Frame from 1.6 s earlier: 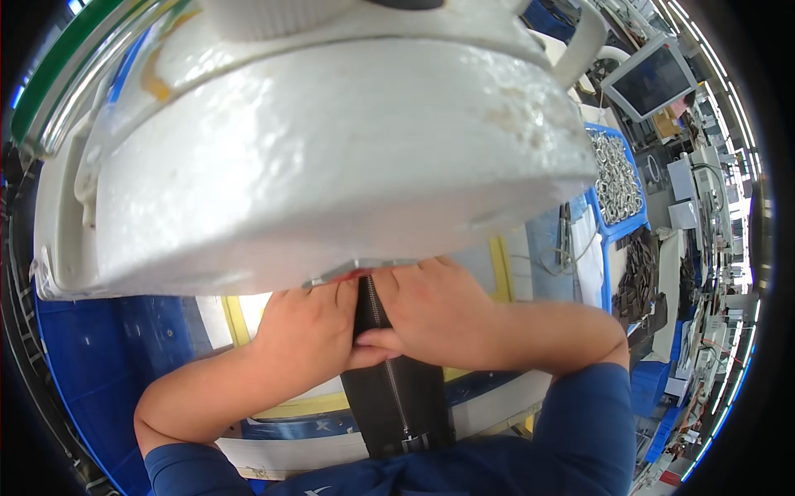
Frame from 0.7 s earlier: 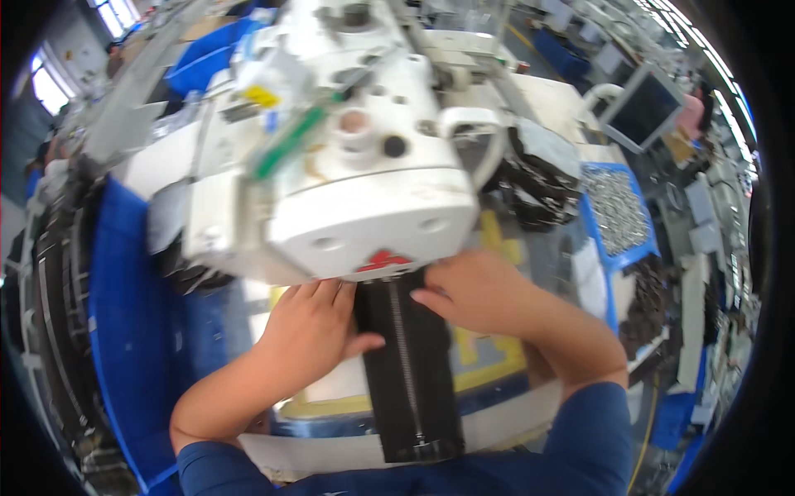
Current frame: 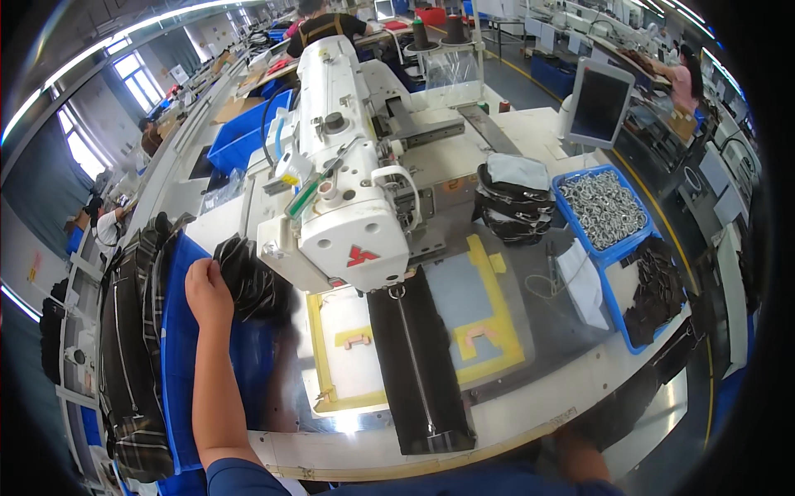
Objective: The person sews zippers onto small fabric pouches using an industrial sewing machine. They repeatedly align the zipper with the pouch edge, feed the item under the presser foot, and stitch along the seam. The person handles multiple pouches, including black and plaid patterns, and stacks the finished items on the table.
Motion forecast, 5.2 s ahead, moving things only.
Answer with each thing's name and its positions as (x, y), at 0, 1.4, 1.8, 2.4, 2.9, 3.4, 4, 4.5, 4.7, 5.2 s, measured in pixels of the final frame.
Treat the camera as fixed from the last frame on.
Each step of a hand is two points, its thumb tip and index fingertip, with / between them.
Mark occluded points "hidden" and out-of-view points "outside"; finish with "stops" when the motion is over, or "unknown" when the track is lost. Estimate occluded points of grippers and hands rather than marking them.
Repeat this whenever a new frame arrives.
small black zip pouch with grey backing: (232, 263) (340, 389) (354, 376) (409, 354) (406, 360) (402, 365) stops
left hand: (214, 264)/(214, 266) (342, 362)/(345, 347) (328, 355)/(325, 351) (390, 329)/(388, 325) (388, 338)/(388, 331) (387, 344)/(388, 330) (390, 345)/(388, 332) stops
right hand: (528, 436)/(535, 435) (470, 332)/(475, 335) (513, 362)/(517, 365) (548, 428)/(554, 427) (412, 341)/(409, 317) (408, 340)/(402, 326) stops

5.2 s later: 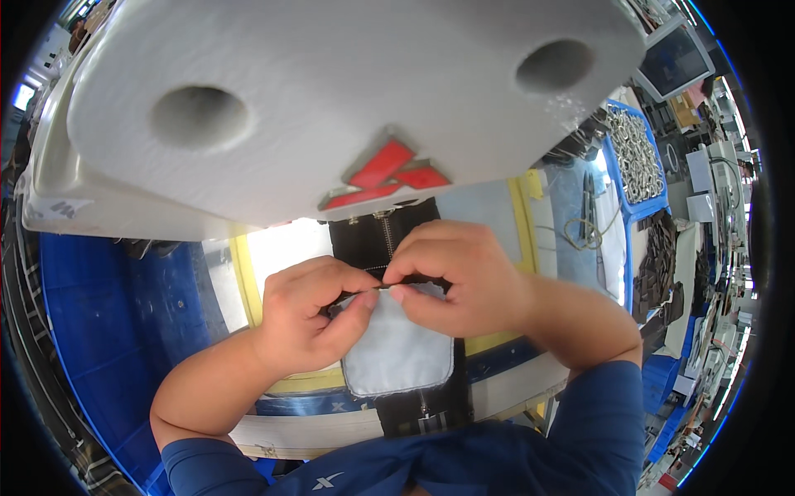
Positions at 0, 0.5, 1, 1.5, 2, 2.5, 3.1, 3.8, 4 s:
small black zip pouch with grey backing: (397, 343) (394, 311) (387, 267) (376, 258) (384, 263) (394, 265) stops
left hand: (367, 295)/(372, 287) (351, 259)/(344, 251) (322, 223)/(324, 210) (306, 221)/(312, 209) (314, 222)/(319, 202) (310, 229)/(314, 204) (312, 224)/(328, 197) (310, 215)/(316, 194) (305, 221)/(311, 200)
right hand: (401, 287)/(396, 278) (399, 251)/(404, 243) (394, 188)/(406, 187) (397, 189)/(405, 188) (393, 190)/(403, 185) (405, 187)/(418, 184) stops

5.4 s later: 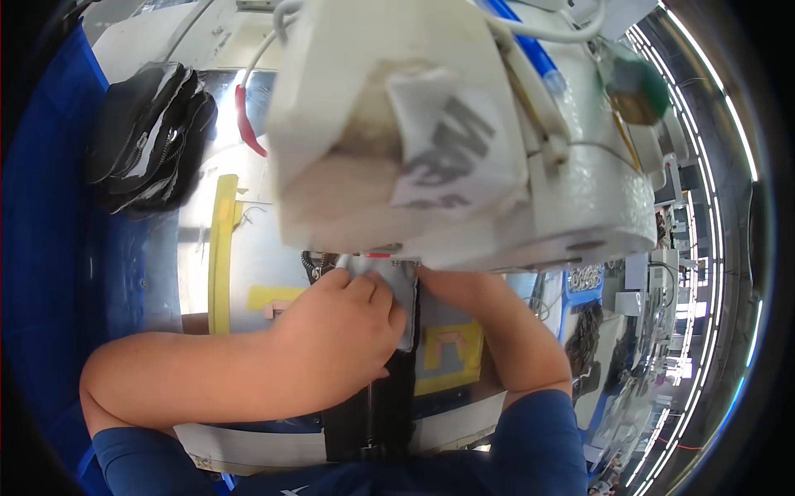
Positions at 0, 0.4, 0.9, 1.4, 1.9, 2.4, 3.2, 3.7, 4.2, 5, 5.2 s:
long black zippered fabric panel with plaid backing: (393, 384) (393, 384) (393, 384) (401, 365) (395, 373) (436, 410) outside outside (511, 466) (486, 465) (495, 442)
small black zip pouch with grey backing: (390, 283) (389, 283) (383, 292) (382, 284) (381, 272) (437, 295) outside outside (383, 483) outside outside
left hand: (377, 366)/(368, 316) (358, 344)/(369, 313) (365, 369)/(366, 314) (368, 365)/(387, 309) (366, 345)/(384, 301) (392, 316)/(387, 306) (419, 491)/(413, 475) unknown
right hand: (408, 252)/(398, 236) (409, 257)/(401, 248) (406, 256)/(393, 231) (407, 234)/(405, 230) (405, 231)/(407, 231) (446, 287)/(456, 271) (561, 478)/(509, 476) outside/(383, 481) (382, 478)/(358, 441) (484, 394)/(487, 360) (500, 404)/(504, 376)

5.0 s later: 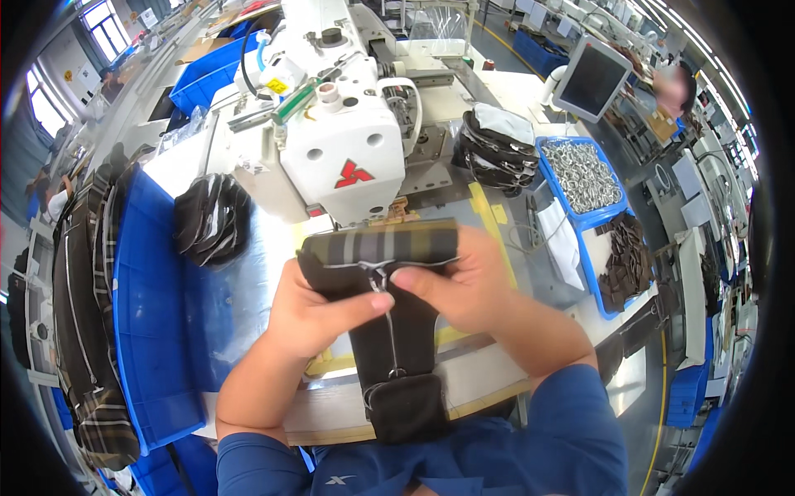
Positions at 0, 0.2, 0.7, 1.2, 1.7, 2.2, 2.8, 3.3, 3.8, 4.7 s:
long black zippered fabric panel with plaid backing: (388, 310) (397, 298) (434, 290) (433, 288) (433, 286) (419, 283) (417, 290) (377, 294) (379, 302) (373, 326)
small black zip pouch with grey backing: (406, 407) (410, 401) (420, 394) (420, 392) (420, 392) (426, 389) (432, 392) (418, 394) (413, 394) (427, 405)
left hand: (389, 299)/(389, 262) (399, 319)/(399, 267) (396, 344)/(410, 319) (394, 351)/(411, 337) (399, 355)/(407, 330) (383, 350)/(406, 346) (384, 365)/(401, 363) (365, 344)/(385, 357) (371, 360)/(385, 367) (393, 372)/(399, 386)
right hand: (397, 271)/(385, 245) (413, 277)/(400, 252) (425, 340)/(410, 295) (426, 354)/(412, 304) (420, 335)/(404, 296) (410, 324)/(395, 290) (405, 336)/(391, 309) (410, 320)/(407, 222) (425, 308)/(420, 299) (408, 329)/(412, 333)

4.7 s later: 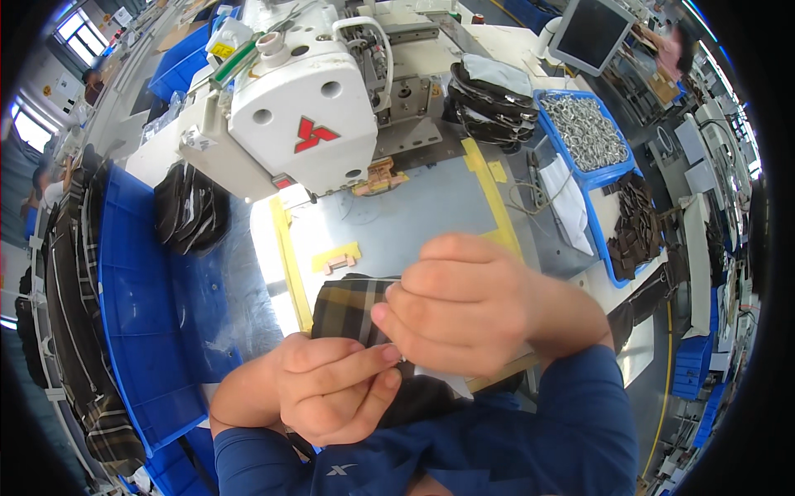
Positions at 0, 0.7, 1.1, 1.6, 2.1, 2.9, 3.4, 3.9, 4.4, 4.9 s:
long black zippered fabric panel with plaid backing: (354, 310) (356, 298) (359, 314) (357, 308) (377, 304) (378, 305) (390, 293) (383, 293) (400, 281) (410, 271)
small black zip pouch with grey backing: (420, 399) (405, 387) (401, 396) (399, 401) (400, 402) (403, 395) (401, 390) (398, 406) (425, 403) (434, 388)
left hand: (381, 361)/(387, 377) (368, 367)/(365, 352) (327, 363)/(319, 346) (341, 343)/(355, 347) (363, 347)/(355, 350) (368, 359)/(382, 341) (379, 336)/(392, 309) (377, 239)/(376, 228) (383, 218)/(369, 203) (406, 284)/(381, 213)
right hand: (394, 312)/(397, 317) (400, 330)/(392, 322) (407, 350)/(401, 336) (403, 358)/(397, 348) (407, 361)/(397, 350) (418, 351)/(406, 340) (416, 347)/(405, 337) (392, 232)/(386, 212) (394, 210)/(405, 214) (400, 210)/(422, 206)

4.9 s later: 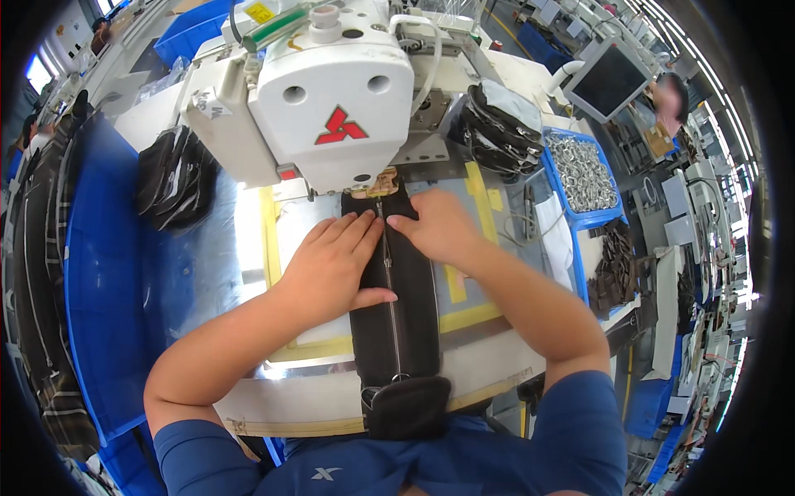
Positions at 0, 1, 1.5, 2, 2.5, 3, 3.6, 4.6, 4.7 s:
long black zippered fabric panel with plaid backing: (394, 285) (392, 295) (394, 294) (392, 292) (393, 288) (392, 294) (398, 286) (408, 299) (408, 298)
left hand: (389, 298)/(374, 222) (390, 315)/(381, 226) (388, 316)/(380, 229) (385, 313)/(377, 222) (365, 305)/(372, 218) (369, 301)/(372, 217) (380, 303)/(383, 219) (400, 304)/(397, 260) (400, 304)/(398, 261)
right hand: (392, 222)/(414, 221) (385, 292)/(389, 237) (387, 286)/(391, 233) (388, 285)/(391, 234) (509, 230)/(517, 213) (593, 293)/(600, 284) (595, 292)/(601, 278) (408, 242)/(394, 217) (406, 242)/(393, 219)

